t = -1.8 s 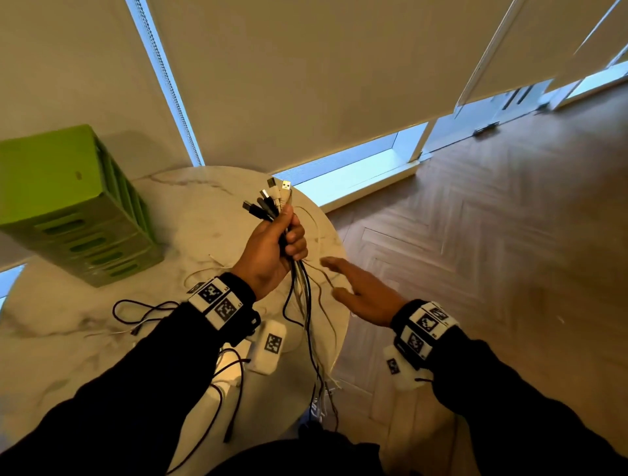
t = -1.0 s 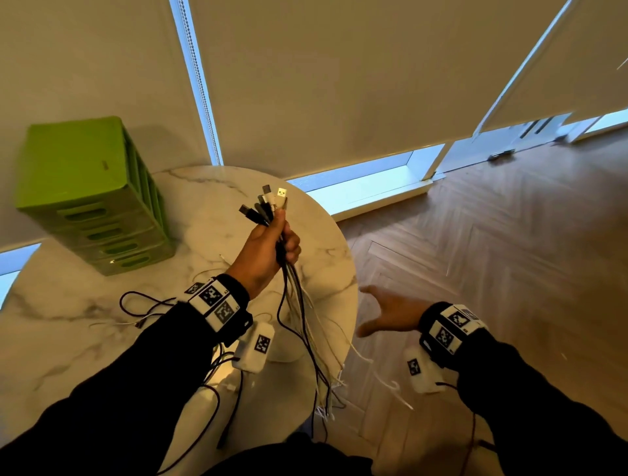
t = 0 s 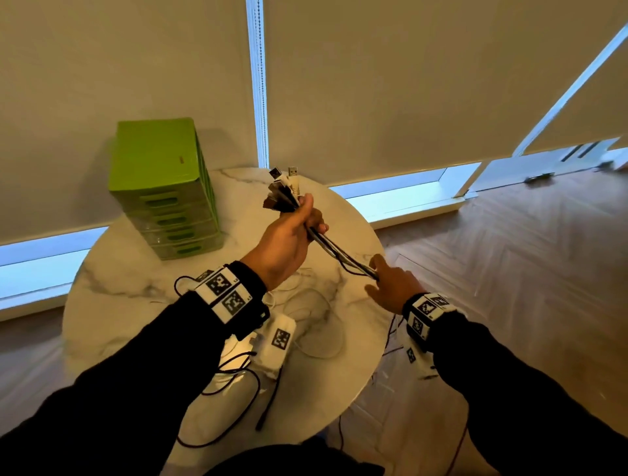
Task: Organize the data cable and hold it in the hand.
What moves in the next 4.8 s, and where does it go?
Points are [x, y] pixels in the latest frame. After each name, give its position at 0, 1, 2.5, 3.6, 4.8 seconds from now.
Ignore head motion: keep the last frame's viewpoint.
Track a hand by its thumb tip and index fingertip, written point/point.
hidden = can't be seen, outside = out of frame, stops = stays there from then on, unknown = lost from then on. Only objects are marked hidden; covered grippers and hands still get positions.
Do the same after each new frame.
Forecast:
bundle of black and white data cables: [329, 245] [443, 239] [321, 235] [201, 329] [234, 321]
white data cable: [314, 322] [314, 322] [314, 322] [258, 295] [225, 296]
left hand: [308, 197]/[306, 214] [434, 264]/[430, 275] [318, 183]/[295, 193] [176, 284]/[160, 291] [218, 261]/[220, 275]
right hand: [365, 288]/[373, 271] [451, 221]/[466, 233] [359, 271]/[365, 269] [284, 313]/[288, 313] [232, 281]/[236, 281]

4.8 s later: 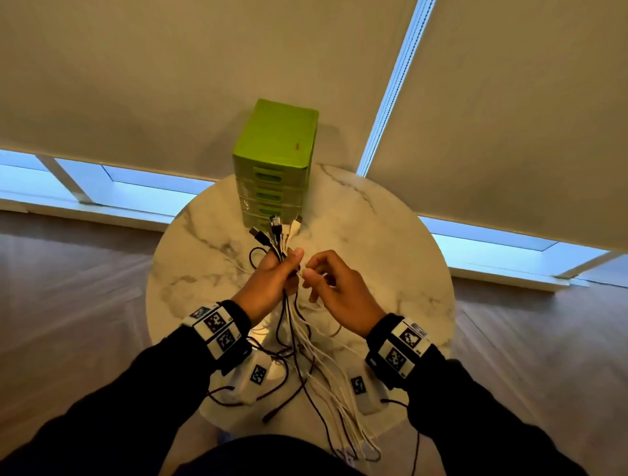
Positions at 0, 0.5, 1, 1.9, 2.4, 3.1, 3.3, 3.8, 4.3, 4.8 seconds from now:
bundle of black and white data cables: [291, 309] [300, 303] [299, 298] [292, 289] [289, 275] [273, 280] [281, 282] [260, 274] [298, 284] [388, 313]
white data cable: [314, 290] [319, 252] [289, 279] [290, 230] [283, 261] [324, 191] [275, 204] [266, 282] [336, 275] [524, 361]
left hand: [299, 248]/[296, 262] [310, 238]/[309, 247] [289, 226]/[297, 250] [289, 213]/[305, 244] [261, 204]/[272, 224] [272, 208]/[277, 223] [288, 202]/[292, 225] [226, 189]/[241, 209] [292, 225]/[288, 227] [409, 249]/[407, 259]
right hand: [306, 272]/[308, 274] [327, 255]/[324, 264] [303, 280]/[307, 308] [304, 243]/[306, 261] [295, 285]/[306, 296] [342, 229]/[346, 254] [293, 238]/[298, 251] [299, 298]/[318, 323] [357, 278]/[350, 277] [433, 339]/[429, 352]

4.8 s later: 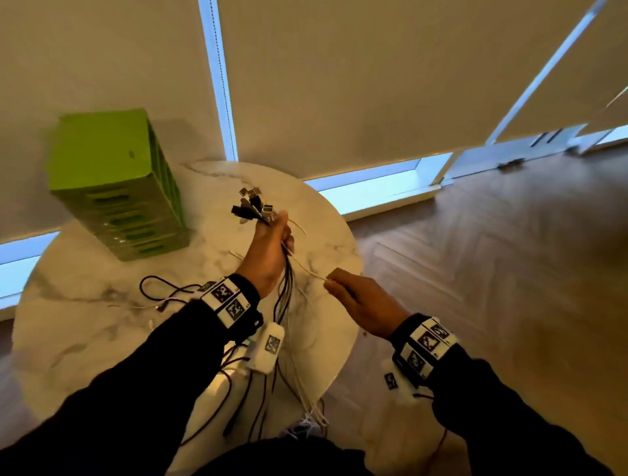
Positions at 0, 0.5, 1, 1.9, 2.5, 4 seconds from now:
bundle of black and white data cables: [286, 280] [293, 280] [303, 278] [318, 295] [347, 268] [293, 261]
white data cable: [316, 276] [349, 269] [334, 253] hidden hidden hidden
left hand: [280, 215]/[281, 224] [279, 208]/[284, 226] [287, 209]/[296, 227] [325, 238]/[328, 254] [360, 243]/[369, 242] [282, 221]/[294, 240]
right hand: [325, 283]/[328, 296] [376, 316]/[381, 296] [345, 259]/[349, 274] [311, 349]/[328, 347] [331, 272]/[328, 272] [280, 290]/[279, 281]

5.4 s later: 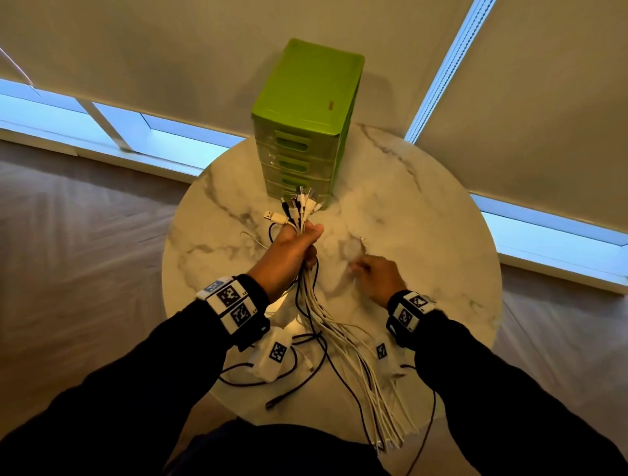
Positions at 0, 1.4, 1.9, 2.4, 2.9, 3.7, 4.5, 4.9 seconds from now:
bundle of black and white data cables: [308, 292] [316, 311] [293, 282] [304, 295] [307, 295] [306, 301] [290, 287] [313, 306]
white data cable: [361, 255] [330, 257] [332, 304] [365, 229] [313, 268] [353, 218] [350, 269] [347, 270]
left hand: [318, 227]/[309, 234] [326, 233]/[333, 264] [272, 177]/[287, 204] [304, 202]/[314, 222] [314, 213]/[317, 228] [322, 212]/[321, 235] [278, 191]/[283, 204] [339, 214]/[338, 240]
right hand: [354, 266]/[350, 266] [324, 254]/[316, 269] [342, 303]/[356, 332] [369, 237]/[369, 255] [314, 273]/[319, 288] [356, 220]/[358, 251] [369, 279]/[364, 293] [346, 270]/[331, 284]

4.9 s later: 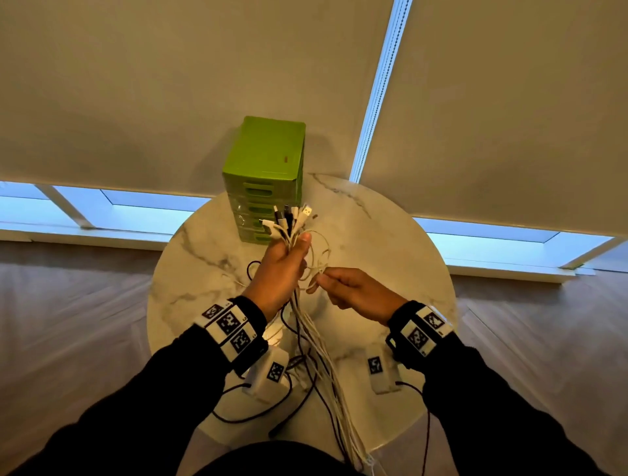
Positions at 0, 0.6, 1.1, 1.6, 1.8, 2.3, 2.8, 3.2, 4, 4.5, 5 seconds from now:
bundle of black and white data cables: [298, 309] [321, 304] [408, 321] [469, 359] [471, 357] [433, 316] [458, 327] [462, 313] [525, 309] [548, 324] [470, 291]
white data cable: [319, 268] [353, 273] [473, 311] [509, 367] [476, 358] [502, 339] hidden hidden hidden hidden hidden
left hand: [306, 232]/[309, 252] [326, 235]/[327, 244] [427, 238]/[428, 249] [494, 287]/[498, 300] [498, 291]/[500, 307] [442, 252]/[448, 262] [492, 276]/[491, 303] [479, 263]/[482, 280] [501, 387]/[518, 339] [539, 410]/[527, 381] [491, 263]/[502, 283]
right hand: [319, 276]/[310, 291] [366, 284]/[361, 283] [494, 335]/[485, 349] [477, 368]/[515, 327] [465, 362]/[473, 334] [508, 389]/[516, 377] [418, 342]/[424, 357] [453, 329]/[464, 352] [520, 315]/[537, 334] [569, 277]/[581, 299] [464, 293]/[452, 294]

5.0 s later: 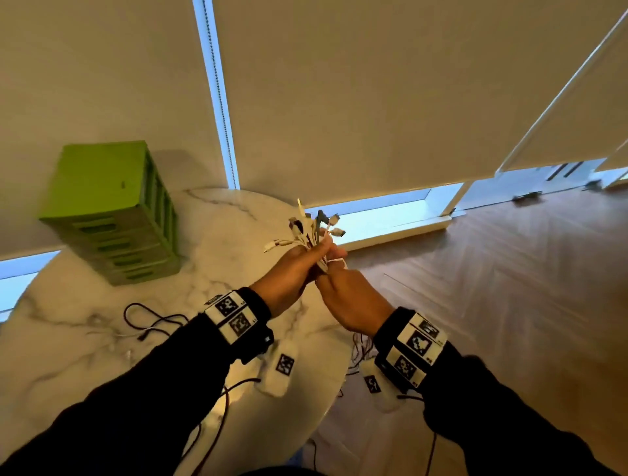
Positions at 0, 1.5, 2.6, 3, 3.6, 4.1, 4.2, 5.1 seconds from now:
bundle of black and white data cables: [322, 267] [53, 400] [104, 378] [108, 375] [113, 377] [40, 379] [37, 380] [79, 368]
white data cable: hidden [138, 377] [95, 329] [120, 277] [129, 348] [135, 312] [134, 308] [151, 330]
black data cable: [155, 322] [155, 322] [155, 322] [155, 322] [155, 322] [194, 347] [192, 350] [183, 352]
left hand: [327, 237]/[345, 251] outside [86, 308]/[108, 308] [84, 304]/[79, 317] [63, 304]/[85, 315] outside outside [6, 286]/[16, 302]
right hand: [318, 271]/[312, 274] [151, 388]/[167, 386] [81, 337]/[86, 330] [115, 288]/[124, 294] [124, 374]/[152, 368] [194, 304]/[199, 323] [183, 286]/[199, 298] [184, 335]/[201, 347]

